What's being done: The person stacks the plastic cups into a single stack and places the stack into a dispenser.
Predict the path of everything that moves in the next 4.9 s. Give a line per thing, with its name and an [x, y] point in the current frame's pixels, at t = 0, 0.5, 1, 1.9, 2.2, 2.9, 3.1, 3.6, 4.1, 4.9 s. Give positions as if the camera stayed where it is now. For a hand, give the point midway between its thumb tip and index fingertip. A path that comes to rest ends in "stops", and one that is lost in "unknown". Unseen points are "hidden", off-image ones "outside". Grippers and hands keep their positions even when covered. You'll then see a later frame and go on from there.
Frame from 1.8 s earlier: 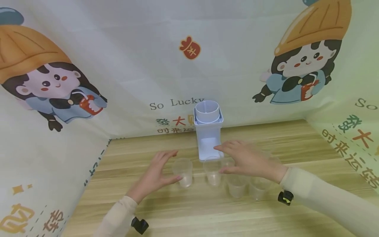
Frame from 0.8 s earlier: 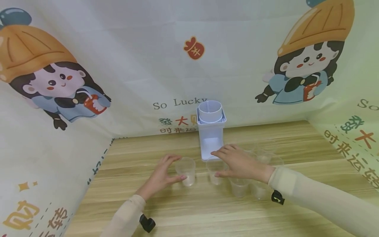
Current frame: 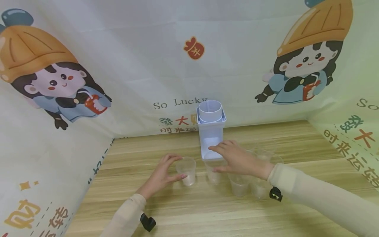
clear plastic cup: [213, 169] [206, 158] [197, 148] [186, 156] [187, 163] [187, 169] [187, 170] [188, 170] hidden hidden
right hand: [205, 156] [199, 146] [192, 138] [178, 148] [178, 152] [179, 158] [179, 160] [180, 158] [190, 150] [218, 143]

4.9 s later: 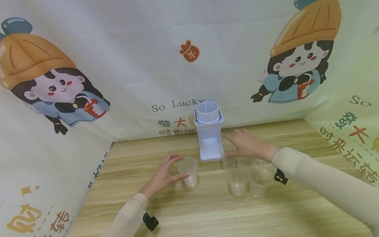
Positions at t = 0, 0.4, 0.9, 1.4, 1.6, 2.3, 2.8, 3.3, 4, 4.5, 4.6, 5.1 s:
clear plastic cup: [188, 172] [189, 173] [190, 172] [190, 172] [191, 172] [193, 173] [194, 173] [195, 173] [195, 174] stops
clear plastic cup: [230, 159] [230, 159] [230, 158] [230, 158] [229, 156] [223, 155] [216, 152] [210, 149] [197, 148] [194, 154] [194, 156] [194, 164]
right hand: [216, 143] [217, 145] [218, 146] [218, 145] [217, 143] [213, 142] [206, 141] [200, 138] [189, 141] [186, 145] [186, 146] [185, 152]

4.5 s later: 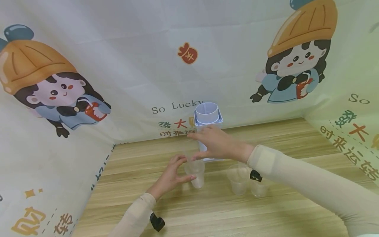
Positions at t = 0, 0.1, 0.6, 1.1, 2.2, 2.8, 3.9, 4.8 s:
clear plastic cup: [194, 155] [194, 157] [194, 165] [195, 169] [195, 171] hidden hidden hidden
right hand: [186, 146] [186, 147] [186, 152] [186, 158] [187, 161] [191, 156] [211, 157] [227, 166]

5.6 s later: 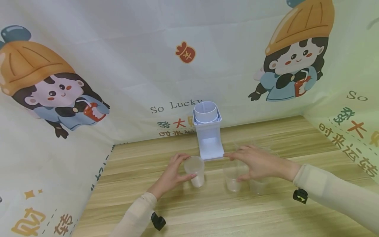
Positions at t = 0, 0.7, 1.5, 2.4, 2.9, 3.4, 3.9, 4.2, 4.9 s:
clear plastic cup: [234, 176] [225, 171] [214, 155] [197, 151] [193, 154] [194, 163] [194, 167] stops
right hand: [223, 164] [215, 156] [207, 144] [189, 141] [185, 143] [185, 151] [186, 155] [186, 157] [187, 159]

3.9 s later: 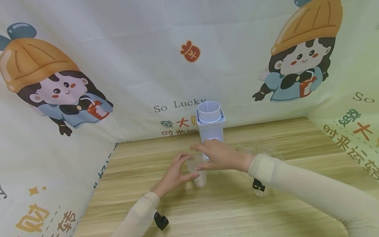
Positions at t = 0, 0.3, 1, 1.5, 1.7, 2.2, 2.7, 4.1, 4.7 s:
right hand: [189, 155] [189, 157] [190, 158] [195, 153] [198, 151] [215, 147] [233, 145] [238, 150] [234, 151]

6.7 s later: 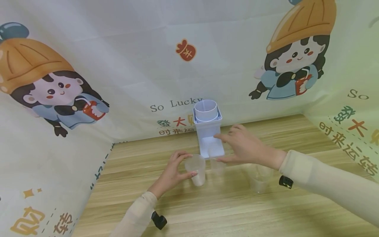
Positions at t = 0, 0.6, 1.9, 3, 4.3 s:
clear plastic cup: [220, 160] [210, 147] [195, 157] [195, 167] hidden
right hand: [210, 146] [201, 136] [186, 147] [186, 156] [195, 147]

